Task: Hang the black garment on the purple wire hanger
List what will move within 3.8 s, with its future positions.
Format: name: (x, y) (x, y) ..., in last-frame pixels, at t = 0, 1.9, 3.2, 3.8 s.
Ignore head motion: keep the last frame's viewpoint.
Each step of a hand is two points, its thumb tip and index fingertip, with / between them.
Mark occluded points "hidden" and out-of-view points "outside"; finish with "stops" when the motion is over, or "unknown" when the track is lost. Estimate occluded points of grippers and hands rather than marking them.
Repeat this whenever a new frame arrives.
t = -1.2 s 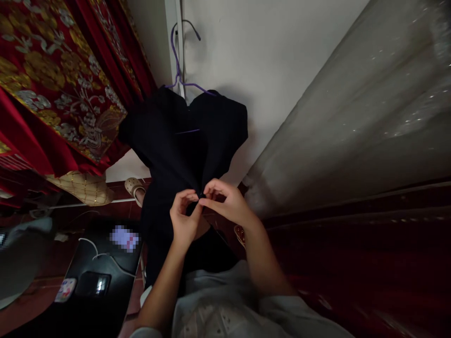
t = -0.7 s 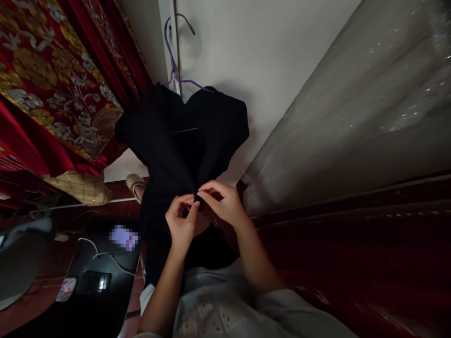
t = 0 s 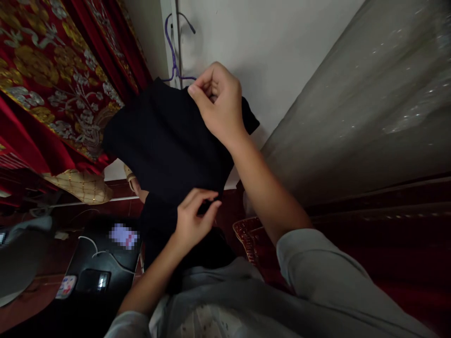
black garment: (176, 160) (181, 185) (172, 188) (180, 192)
purple wire hanger: (175, 75) (175, 75) (175, 75) (188, 90)
right hand: (182, 83)/(196, 92) (199, 180)/(202, 183) (195, 122)/(203, 130) (208, 129)/(219, 133)

